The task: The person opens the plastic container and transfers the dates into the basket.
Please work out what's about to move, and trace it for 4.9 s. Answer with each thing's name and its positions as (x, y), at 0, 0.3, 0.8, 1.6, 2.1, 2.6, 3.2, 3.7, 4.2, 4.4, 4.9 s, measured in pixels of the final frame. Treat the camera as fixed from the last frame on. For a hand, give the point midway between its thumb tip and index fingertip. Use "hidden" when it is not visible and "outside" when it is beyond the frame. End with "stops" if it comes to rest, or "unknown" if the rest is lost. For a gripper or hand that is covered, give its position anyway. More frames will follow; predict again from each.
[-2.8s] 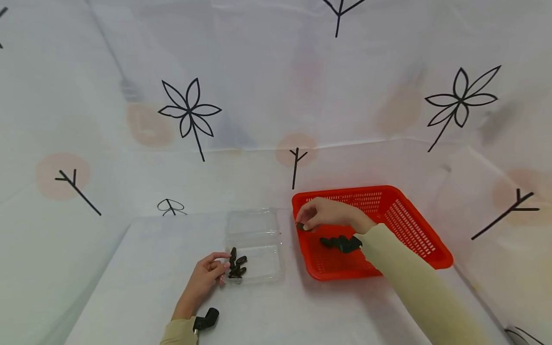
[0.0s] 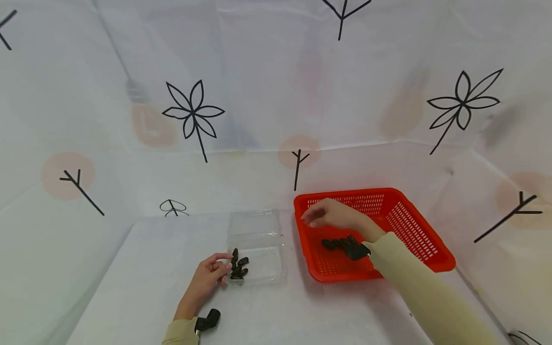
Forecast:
dark date: (243, 262) (243, 262) (243, 262) (243, 262) (240, 267) (245, 267) (255, 254) (283, 239) (322, 236) (331, 241) (342, 251)
right hand: (314, 224) (295, 226) (269, 238) (251, 263) (249, 271) (251, 268) (262, 256) (291, 240) (330, 238) (339, 243) (350, 249)

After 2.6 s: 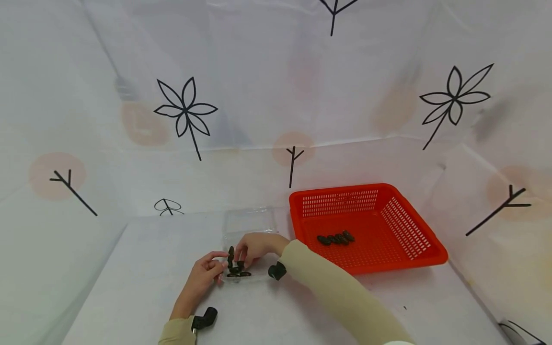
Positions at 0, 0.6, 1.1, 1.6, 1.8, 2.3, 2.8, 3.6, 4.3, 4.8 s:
dark date: (241, 265) (250, 251) (279, 236) (317, 232) (326, 238) (337, 247) (332, 256) stops
right hand: (247, 266) (257, 253) (286, 237) (325, 234) (335, 239) (345, 245) (344, 241) (316, 227) (274, 233) (251, 247)

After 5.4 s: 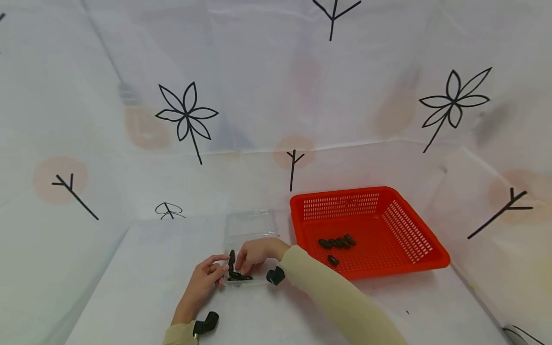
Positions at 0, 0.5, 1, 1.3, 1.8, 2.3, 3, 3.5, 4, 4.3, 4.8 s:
dark date: (247, 278) (250, 278) (252, 278) (250, 275) (254, 260) (281, 239) (326, 240) (334, 249) (335, 252) stops
right hand: (246, 274) (246, 278) (250, 278) (252, 275) (258, 260) (287, 239) (334, 238) (341, 248) (341, 250) (340, 246) (336, 237)

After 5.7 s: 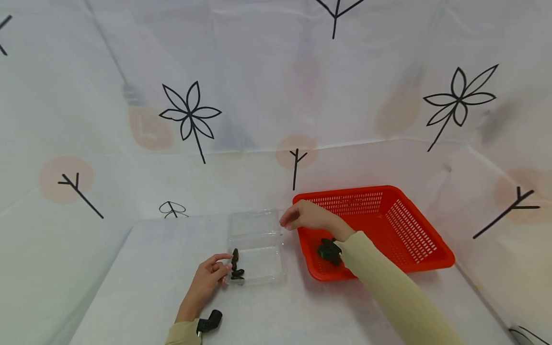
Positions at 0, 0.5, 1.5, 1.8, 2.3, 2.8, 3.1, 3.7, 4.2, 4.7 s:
dark date: (234, 265) (234, 265) (237, 272) (239, 272) (248, 265) (266, 248) (285, 238) (324, 236) (336, 238) (341, 250)
right hand: (291, 227) (259, 246) (244, 276) (245, 276) (254, 267) (272, 251) (293, 240) (330, 237) (345, 239) (349, 248)

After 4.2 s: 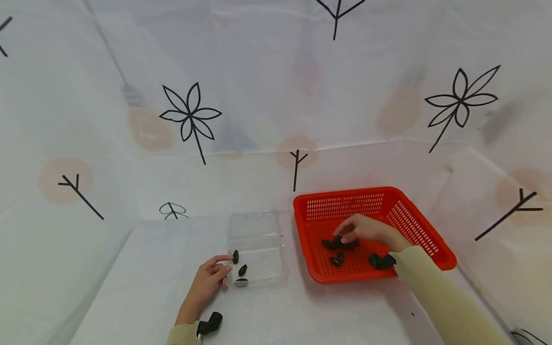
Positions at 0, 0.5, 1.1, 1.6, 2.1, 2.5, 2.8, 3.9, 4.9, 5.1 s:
dark date: (337, 240) (342, 252) (343, 253) (350, 256) stops
right hand: (346, 240) (350, 249) (350, 249) (349, 244) (341, 232) (319, 225) (303, 226) (251, 262) (248, 277) (250, 273)

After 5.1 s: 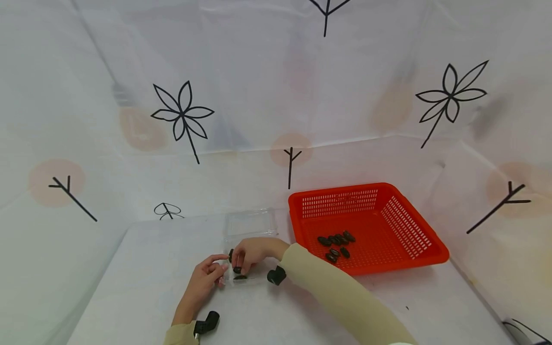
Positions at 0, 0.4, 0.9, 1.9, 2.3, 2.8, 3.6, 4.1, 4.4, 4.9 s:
dark date: (237, 269) (242, 261) (263, 244) (320, 227) (337, 230) (345, 239) (350, 246) (354, 248) (354, 248) hidden
right hand: (246, 272) (250, 263) (271, 246) (329, 230) (346, 231) (354, 239) (360, 245) (353, 235) (343, 231) (315, 228)

